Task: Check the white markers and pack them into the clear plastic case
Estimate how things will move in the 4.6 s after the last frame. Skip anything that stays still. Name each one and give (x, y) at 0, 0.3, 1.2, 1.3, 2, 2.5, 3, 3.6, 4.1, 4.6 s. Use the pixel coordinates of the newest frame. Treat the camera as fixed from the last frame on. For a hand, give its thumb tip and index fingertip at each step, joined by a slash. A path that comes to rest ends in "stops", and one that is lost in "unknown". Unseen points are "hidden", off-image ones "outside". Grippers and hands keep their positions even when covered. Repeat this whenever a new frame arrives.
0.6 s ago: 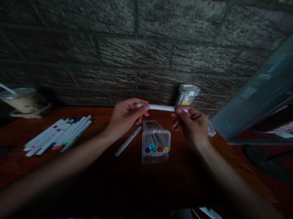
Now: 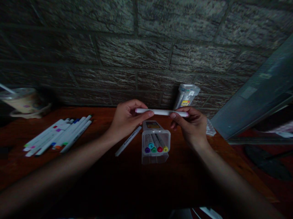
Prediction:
white marker with pink ends: (162, 113) (162, 111) (162, 108) (162, 108) (162, 106) (162, 105) (162, 106) (162, 106) (161, 110) (162, 112)
left hand: (154, 113)/(149, 113) (153, 111)/(150, 110) (146, 102)/(148, 103) (146, 101)/(148, 102) (142, 99)/(148, 101) (142, 100)/(148, 100) (143, 100)/(148, 100) (147, 104)/(149, 101) (152, 110)/(147, 110) (153, 111)/(148, 110)
right hand: (170, 113)/(175, 112) (174, 110)/(175, 112) (182, 105)/(177, 109) (183, 105)/(177, 108) (186, 105)/(178, 105) (186, 105)/(178, 105) (186, 105)/(178, 105) (182, 106)/(178, 106) (173, 111)/(175, 108) (171, 112)/(175, 112)

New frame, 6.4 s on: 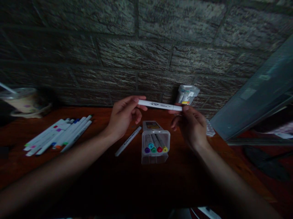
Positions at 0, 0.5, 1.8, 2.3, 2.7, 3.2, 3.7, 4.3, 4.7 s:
white marker with pink ends: (160, 105) (164, 110) (174, 124) (175, 127) (174, 127) (166, 106) (147, 95) (151, 113) (152, 113)
left hand: (141, 98)/(146, 99) (161, 113)/(162, 103) (184, 134)/(180, 125) (183, 134)/(180, 120) (180, 132)/(180, 124) (152, 105)/(153, 101) (146, 97)/(145, 94) (151, 100)/(152, 102) (149, 99)/(156, 96)
right hand: (184, 106)/(176, 106) (166, 118)/(167, 111) (167, 124)/(164, 120) (168, 123)/(165, 115) (169, 123)/(167, 114) (178, 116)/(177, 111) (141, 99)/(139, 89) (148, 117)/(134, 100) (157, 121)/(135, 102)

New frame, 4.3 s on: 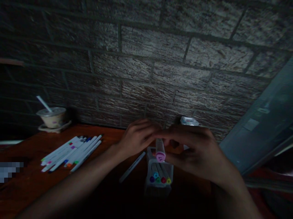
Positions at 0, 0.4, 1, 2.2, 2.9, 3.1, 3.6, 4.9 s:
white marker with pink ends: (160, 147) (161, 147) (161, 137) (162, 138) (164, 139) (165, 139) (172, 126) (187, 150)
left hand: (159, 134)/(160, 135) (157, 133)/(162, 131) (159, 134)/(164, 134) (159, 135)/(164, 133) (157, 134)/(163, 131) (158, 134)/(164, 131) (159, 132)/(163, 127) (163, 150)/(166, 138)
right hand: (159, 151)/(153, 141) (166, 156)/(155, 145) (161, 150)/(159, 140) (166, 153)/(161, 138) (167, 152)/(163, 145) (169, 151)/(164, 145) (188, 126)/(186, 120) (226, 175)/(215, 167)

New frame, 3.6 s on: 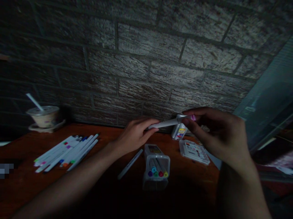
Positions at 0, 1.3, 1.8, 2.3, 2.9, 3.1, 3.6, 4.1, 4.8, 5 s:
white marker with pink ends: (169, 123) (183, 145) (184, 163) (185, 183) (161, 170) (159, 167) (156, 165) stops
white marker with brown ends: (84, 155) (84, 155) (84, 155) (84, 155) (84, 155) (84, 155) (84, 155) (84, 155) (92, 154) (95, 153)
left hand: (157, 129)/(160, 124) (161, 146)/(163, 135) (162, 150)/(165, 145) (159, 141)/(161, 142) (158, 140)/(160, 142) (158, 140)/(159, 142) (158, 140)/(159, 142) (153, 139)/(155, 141) (109, 145)/(111, 143) (94, 150)/(93, 145)
right hand: (184, 122)/(183, 117) (217, 165)/(208, 158) unknown

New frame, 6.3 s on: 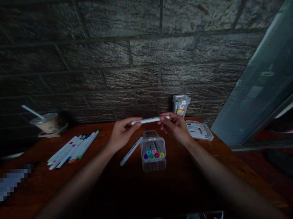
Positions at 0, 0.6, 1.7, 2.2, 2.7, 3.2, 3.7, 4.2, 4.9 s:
white marker with brown ends: (151, 120) (130, 124) (125, 130) (122, 133) (128, 130) (130, 131) (129, 131) (130, 131) (128, 129)
left hand: (142, 123)/(143, 118) (137, 125)/(138, 122) (140, 127)/(139, 126) (137, 125)/(137, 125) (137, 125)/(137, 123) (136, 124)/(137, 124) (139, 126)/(138, 125) (137, 126)/(137, 123) (132, 123)/(133, 121)
right hand: (160, 117)/(160, 116) (158, 120)/(157, 118) (154, 125)/(155, 121) (152, 127)/(154, 122) (154, 125)/(154, 121) (155, 124)/(155, 122) (154, 125)/(155, 123) (156, 123)/(155, 121) (158, 119)/(157, 119)

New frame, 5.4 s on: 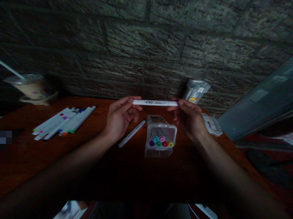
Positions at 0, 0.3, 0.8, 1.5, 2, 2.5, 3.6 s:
white marker with brown ends: (155, 103) (155, 103) (156, 103) (156, 107) (156, 108) (156, 109) (155, 104)
left hand: (135, 98)/(141, 98) (134, 99)/(141, 98) (140, 101)/(142, 99) (148, 108)/(145, 105) (148, 109)/(146, 107) (149, 109)/(145, 108) (137, 101)/(143, 99)
right hand: (178, 100)/(171, 100) (179, 99)/(172, 100) (176, 102)/(172, 100) (168, 108)/(170, 106) (168, 107)/(171, 107) (166, 110)/(169, 107) (177, 102)/(171, 102)

